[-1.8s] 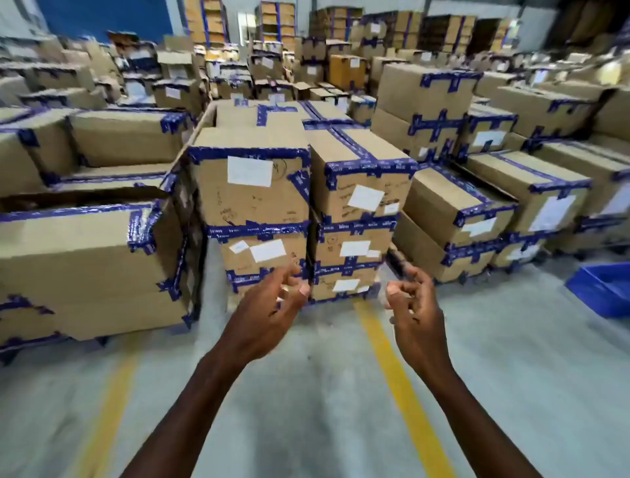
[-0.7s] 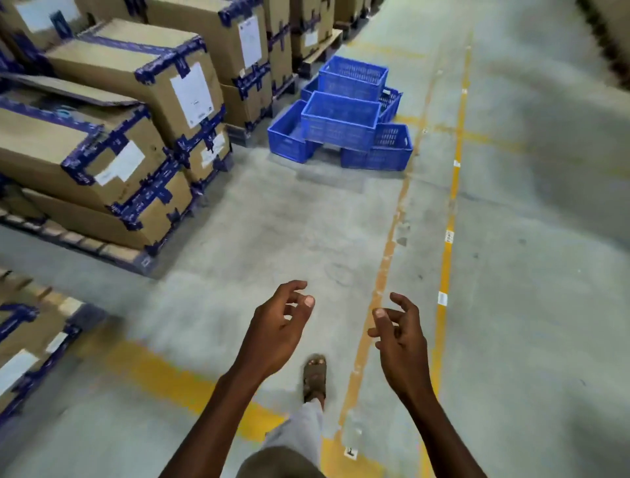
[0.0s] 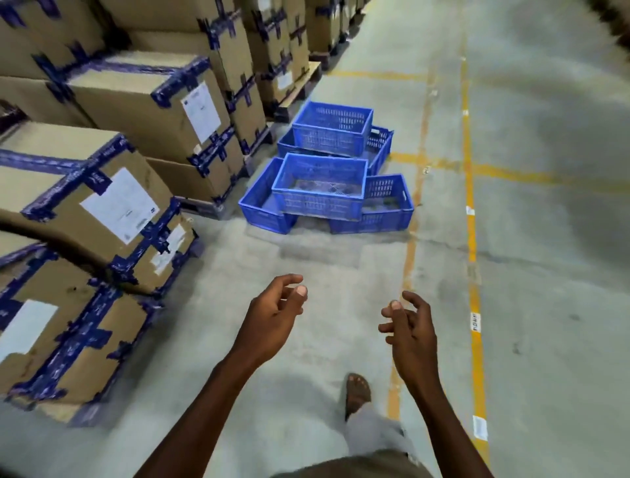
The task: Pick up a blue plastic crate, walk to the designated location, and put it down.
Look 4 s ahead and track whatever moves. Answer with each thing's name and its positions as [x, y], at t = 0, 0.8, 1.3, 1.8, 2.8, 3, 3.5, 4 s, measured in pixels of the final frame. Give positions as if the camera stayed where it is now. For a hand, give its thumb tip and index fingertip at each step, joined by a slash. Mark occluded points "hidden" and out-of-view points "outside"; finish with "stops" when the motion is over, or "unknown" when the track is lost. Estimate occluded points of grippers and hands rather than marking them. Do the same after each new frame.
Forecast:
blue crate with lattice bottom: [320, 185] [320, 185] [320, 185] [322, 185] [308, 128] [308, 124] [299, 158] [341, 295]
left hand: [301, 287]/[304, 279] [291, 109]/[291, 112] [298, 110]/[299, 112] [284, 160]/[280, 171] [250, 104]/[257, 114] [245, 103]/[256, 114] [236, 159]/[256, 174] [374, 432]/[396, 412]
right hand: [394, 302]/[398, 292] [343, 120]/[345, 118] [349, 114]/[353, 128] [362, 166]/[363, 177] [359, 87]/[358, 104] [359, 81]/[358, 98] [317, 89]/[326, 102] [287, 187]/[306, 201]

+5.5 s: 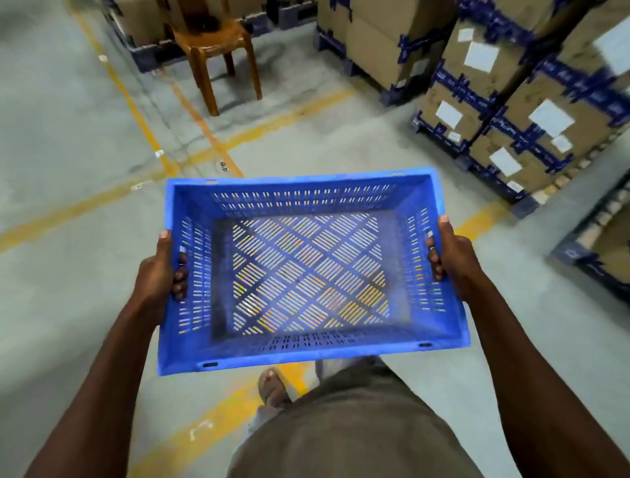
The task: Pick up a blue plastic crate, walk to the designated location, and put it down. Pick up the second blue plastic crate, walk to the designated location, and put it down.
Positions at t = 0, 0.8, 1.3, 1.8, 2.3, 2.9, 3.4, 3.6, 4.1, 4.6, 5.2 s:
blue crate with lattice bottom: [310, 271] [384, 104] [403, 101] [397, 178] [393, 184] [391, 177] stops
left hand: [165, 229]/[182, 259] [332, 44]/[325, 68] [376, 60]/[368, 74] [378, 145]/[372, 155] [378, 154]/[373, 161] [417, 84]/[419, 88] [472, 112]/[469, 123] [512, 155]/[506, 173] outside outside outside
right hand: [443, 212]/[428, 245] [483, 131]/[459, 150] [467, 126]/[447, 144] [440, 201]/[426, 207] [430, 206]/[426, 218] [449, 91]/[458, 116] [475, 171]/[481, 191] [502, 223]/[503, 238] outside outside unknown

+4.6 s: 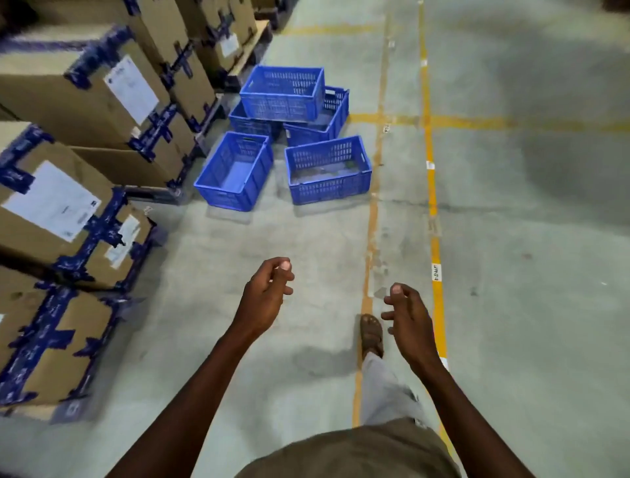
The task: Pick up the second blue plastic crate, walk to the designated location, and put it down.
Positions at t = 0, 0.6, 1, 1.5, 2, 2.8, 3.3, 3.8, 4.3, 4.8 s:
blue crate with green-marked stained bottom: [328, 171] [328, 171] [328, 171] [328, 171] [324, 170] [319, 135] [308, 78] [311, 96] [343, 175] [381, 362]
left hand: [288, 263]/[292, 264] [312, 98]/[311, 109] [304, 49]/[305, 60] [300, 79]/[303, 86] [285, 157]/[288, 172] [273, 121]/[279, 129] [243, 57]/[252, 71] [254, 95]/[274, 110] [351, 240]/[372, 240] outside
right hand: [395, 286]/[389, 286] [395, 83]/[395, 103] [370, 44]/[372, 59] [351, 78]/[353, 92] [359, 139]/[359, 152] [359, 102]/[360, 111] [351, 25]/[356, 37] [321, 28]/[333, 43] [314, 67]/[320, 101] [276, 260]/[305, 261]

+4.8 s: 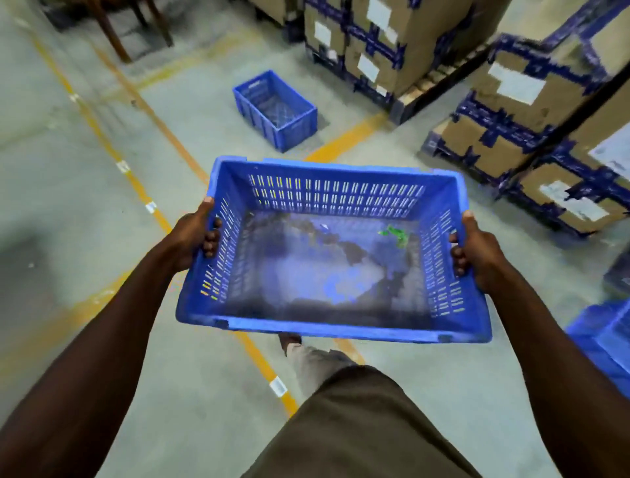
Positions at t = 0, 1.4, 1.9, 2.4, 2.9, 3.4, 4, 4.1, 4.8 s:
blue crate with green-marked stained bottom: [335, 252] [142, 21] outside outside [261, 62] [270, 67] [267, 68] [267, 68] [263, 58]
left hand: [211, 195]/[216, 224] outside outside outside [245, 36]/[240, 44] [254, 39]/[249, 48] [251, 39]/[247, 49] [251, 39]/[247, 49] [247, 22]/[247, 31]
right hand: [466, 210]/[451, 240] outside/[206, 20] outside outside/[259, 12] [295, 63]/[287, 78] [304, 75]/[294, 83] [301, 77]/[292, 85] [302, 77]/[292, 85] [283, 55]/[291, 69]

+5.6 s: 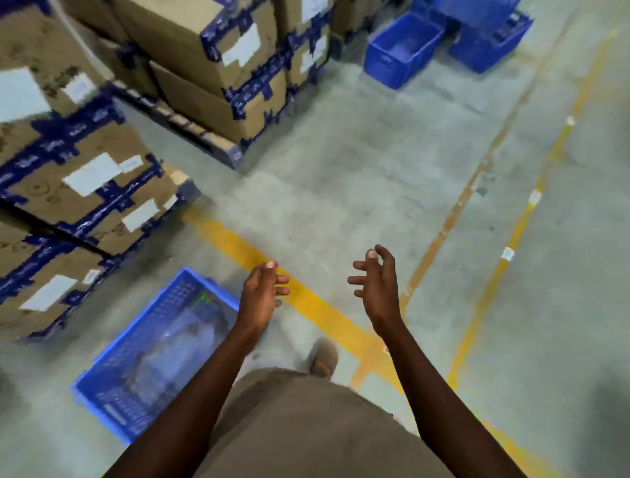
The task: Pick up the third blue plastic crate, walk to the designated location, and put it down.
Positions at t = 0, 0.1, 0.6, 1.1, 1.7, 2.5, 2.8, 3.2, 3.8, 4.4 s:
blue crate with plain solid bottom: [404, 49] [404, 49] [404, 49] [404, 49] [404, 49] [404, 49] [404, 49] [404, 49] [404, 42] outside
left hand: [270, 266]/[281, 269] [311, 241]/[319, 246] [448, 134]/[451, 142] [520, 41]/[517, 52] outside outside outside [397, 14]/[403, 21] [383, 35]/[390, 44] outside
right hand: [371, 253]/[373, 247] [412, 242]/[412, 238] [529, 164]/[521, 169] [585, 62]/[575, 72] outside outside outside outside/[432, 6] [417, 10]/[424, 16] outside

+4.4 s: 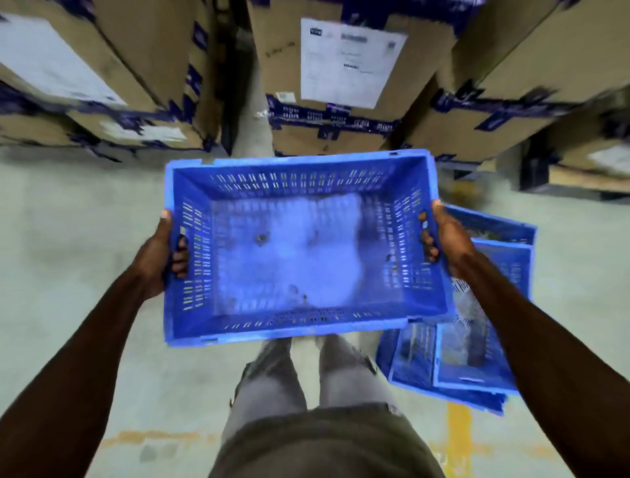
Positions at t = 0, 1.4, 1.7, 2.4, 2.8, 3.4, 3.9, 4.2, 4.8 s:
blue crate with plain solid bottom: [307, 248] outside outside outside outside outside outside outside outside
left hand: [167, 208]/[179, 246] outside outside outside outside outside outside outside outside
right hand: [438, 196]/[422, 220] outside outside outside outside outside outside outside outside

